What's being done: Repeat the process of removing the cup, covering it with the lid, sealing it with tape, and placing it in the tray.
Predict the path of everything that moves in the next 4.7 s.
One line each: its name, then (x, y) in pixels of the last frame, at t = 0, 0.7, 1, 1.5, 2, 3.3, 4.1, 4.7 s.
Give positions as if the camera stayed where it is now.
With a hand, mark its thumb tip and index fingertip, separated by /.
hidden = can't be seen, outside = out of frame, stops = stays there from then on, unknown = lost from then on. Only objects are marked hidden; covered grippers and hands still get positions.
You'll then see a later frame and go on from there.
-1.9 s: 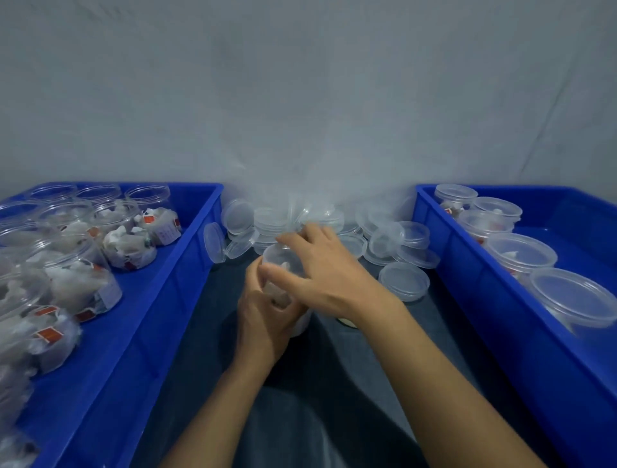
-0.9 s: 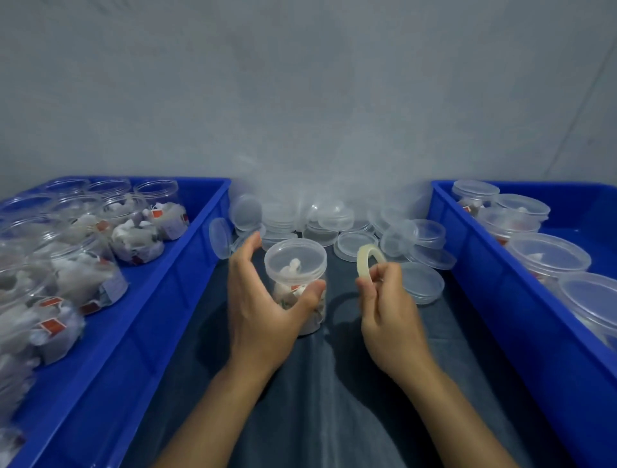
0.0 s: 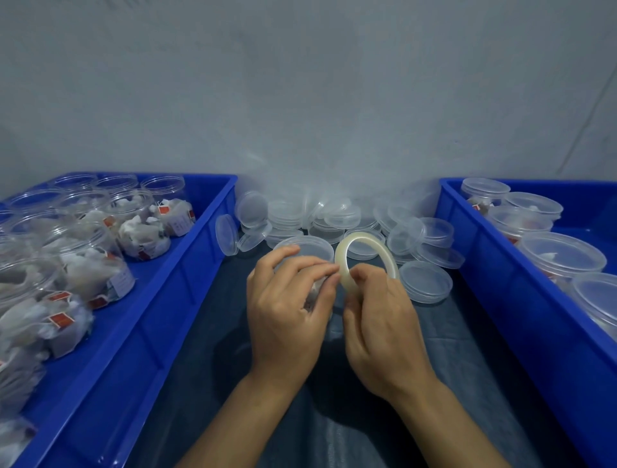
clear lidded plastic cup of tea bags: (305, 280) (305, 280) (305, 280) (305, 280) (305, 280) (305, 280) (312, 283) (316, 289)
roll of clear tape: (366, 264) (368, 264) (368, 264) (368, 264) (377, 267) (381, 272) (378, 276) (383, 294)
left hand: (330, 274)/(329, 267) (321, 272)/(323, 274) (335, 277)/(332, 269) (331, 275)/(329, 280) (332, 277)/(330, 282) (338, 288)/(333, 291) (337, 296)/(301, 229) (344, 298)/(307, 230)
right hand: (355, 298)/(349, 281) (357, 296)/(351, 282) (358, 295)/(351, 280) (360, 296)/(354, 281) (360, 286)/(349, 273) (367, 284)/(357, 285) (360, 286)/(357, 288) (357, 287)/(360, 287)

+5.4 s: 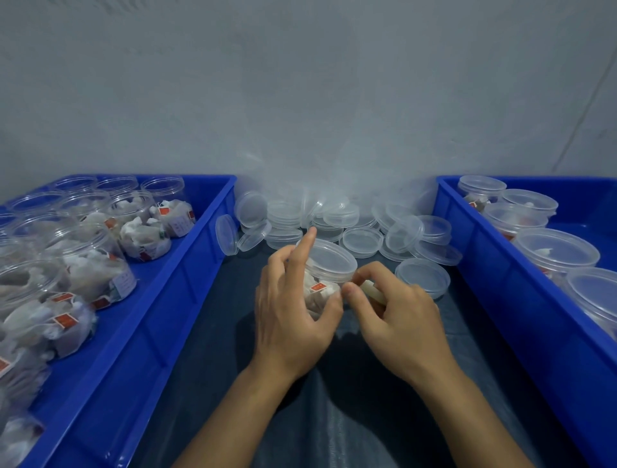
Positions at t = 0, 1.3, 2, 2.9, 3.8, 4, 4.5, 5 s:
clear lidded plastic cup of tea bags: (316, 287) (312, 292) (322, 308) (327, 311) (322, 312) (322, 312) (318, 305) (315, 306)
left hand: (339, 291)/(309, 230) (333, 278)/(305, 249) (334, 277)/(317, 259) (330, 270)/(312, 242) (306, 260)/(315, 249) (308, 261)/(310, 257) (330, 265)/(312, 265) (312, 259)/(306, 264)
right hand: (355, 287)/(357, 289) (349, 282)/(353, 273) (361, 274)/(358, 258) (360, 272)/(345, 256) (359, 280)/(347, 256) (359, 280)/(347, 260) (360, 286)/(343, 259) (361, 277)/(351, 257)

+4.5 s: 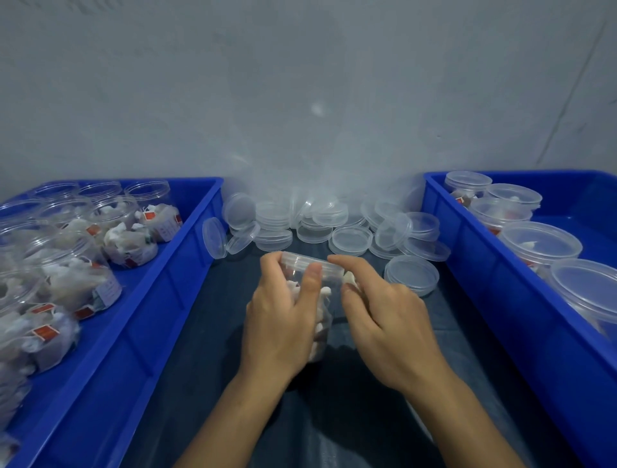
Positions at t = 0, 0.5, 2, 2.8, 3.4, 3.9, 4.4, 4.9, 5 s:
left hand: (316, 266)/(298, 266) (298, 260)/(292, 266) (330, 282)/(286, 262) (317, 271)/(288, 266) (316, 271)/(299, 271) (303, 259)/(292, 269) (302, 261)/(304, 280) (301, 261)/(297, 264) (301, 261)/(285, 244)
right hand: (346, 286)/(329, 259) (348, 276)/(338, 257) (349, 282)/(334, 260) (351, 279)/(346, 257) (344, 282)/(336, 267) (345, 285)/(339, 262) (348, 284)/(340, 265) (342, 285)/(334, 270) (340, 284)/(333, 272)

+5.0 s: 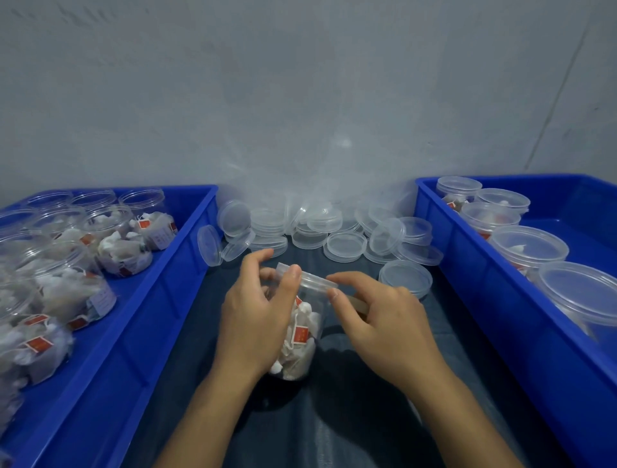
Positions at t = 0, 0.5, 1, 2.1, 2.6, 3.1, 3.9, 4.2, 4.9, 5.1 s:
roll of clear tape: (362, 306) (354, 302) (361, 303) (357, 301) (363, 305) (361, 312) (363, 303) (364, 305) (354, 316) (350, 313)
left hand: (295, 269)/(280, 252) (307, 277)/(283, 259) (301, 278)/(296, 268) (310, 276)/(289, 258) (311, 279)/(300, 265) (313, 277)/(287, 260) (299, 272)/(295, 264) (302, 275)/(298, 262) (325, 283)/(287, 256) (318, 281)/(282, 253)
right hand: (334, 291)/(328, 279) (342, 288)/(336, 274) (335, 290)/(331, 266) (344, 288)/(335, 275) (342, 289)/(336, 275) (338, 292)/(334, 282) (343, 288)/(335, 268) (340, 292)/(330, 266) (334, 298)/(321, 287) (350, 301)/(319, 275)

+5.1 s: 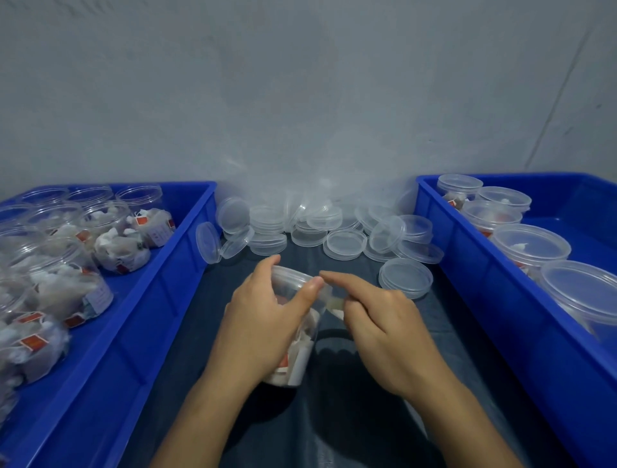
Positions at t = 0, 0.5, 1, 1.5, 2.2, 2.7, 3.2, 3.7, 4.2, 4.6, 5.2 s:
clear lidded plastic cup of tea bags: (288, 327) (287, 324) (296, 329) (287, 327) (287, 331) (290, 332) (290, 322) (295, 324) (297, 331) (293, 331) (279, 316)
roll of clear tape: (351, 312) (363, 302) (369, 308) (367, 308) (365, 308) (360, 310) (355, 306) (362, 310) (365, 314) (367, 317) (389, 290)
left hand: (319, 278)/(282, 251) (297, 268)/(287, 256) (305, 272)/(287, 266) (316, 278)/(282, 257) (290, 263)/(305, 280) (312, 279)/(288, 277) (304, 274)/(279, 249) (329, 287)/(291, 253) (342, 295)/(292, 264) (342, 299)/(294, 266) (276, 255)/(326, 292)
right hand: (351, 299)/(320, 272) (343, 288)/(334, 269) (344, 291)/(333, 278) (337, 296)/(322, 282) (335, 289)/(329, 273) (339, 292)/(330, 281) (343, 298)/(335, 280) (343, 296)/(358, 326) (344, 298)/(356, 328) (343, 294)/(370, 326) (405, 270)/(429, 305)

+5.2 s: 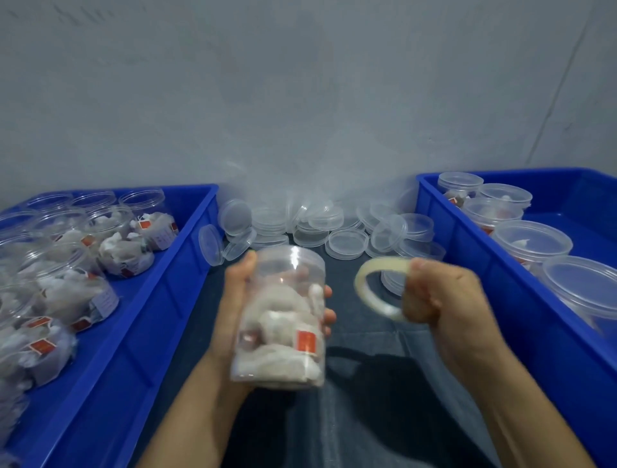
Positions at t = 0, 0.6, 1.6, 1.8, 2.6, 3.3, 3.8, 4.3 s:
clear lidded plastic cup of tea bags: (282, 317) (317, 329) (337, 335) (337, 335) (338, 333) (350, 313) outside outside
roll of clear tape: (390, 289) (360, 314) hidden hidden hidden hidden (389, 331) (389, 331)
left hand: (279, 256)/(329, 292) (307, 269)/(306, 279) (313, 278)/(326, 277) (320, 283)/(324, 275) (321, 287)/(326, 267) (327, 265)/(324, 237) outside/(571, 113) outside
right hand: (406, 269)/(431, 303) (343, 335)/(357, 348) (360, 279)/(342, 251) (358, 281)/(351, 246) (359, 282)/(357, 250) (336, 257)/(341, 244) outside outside

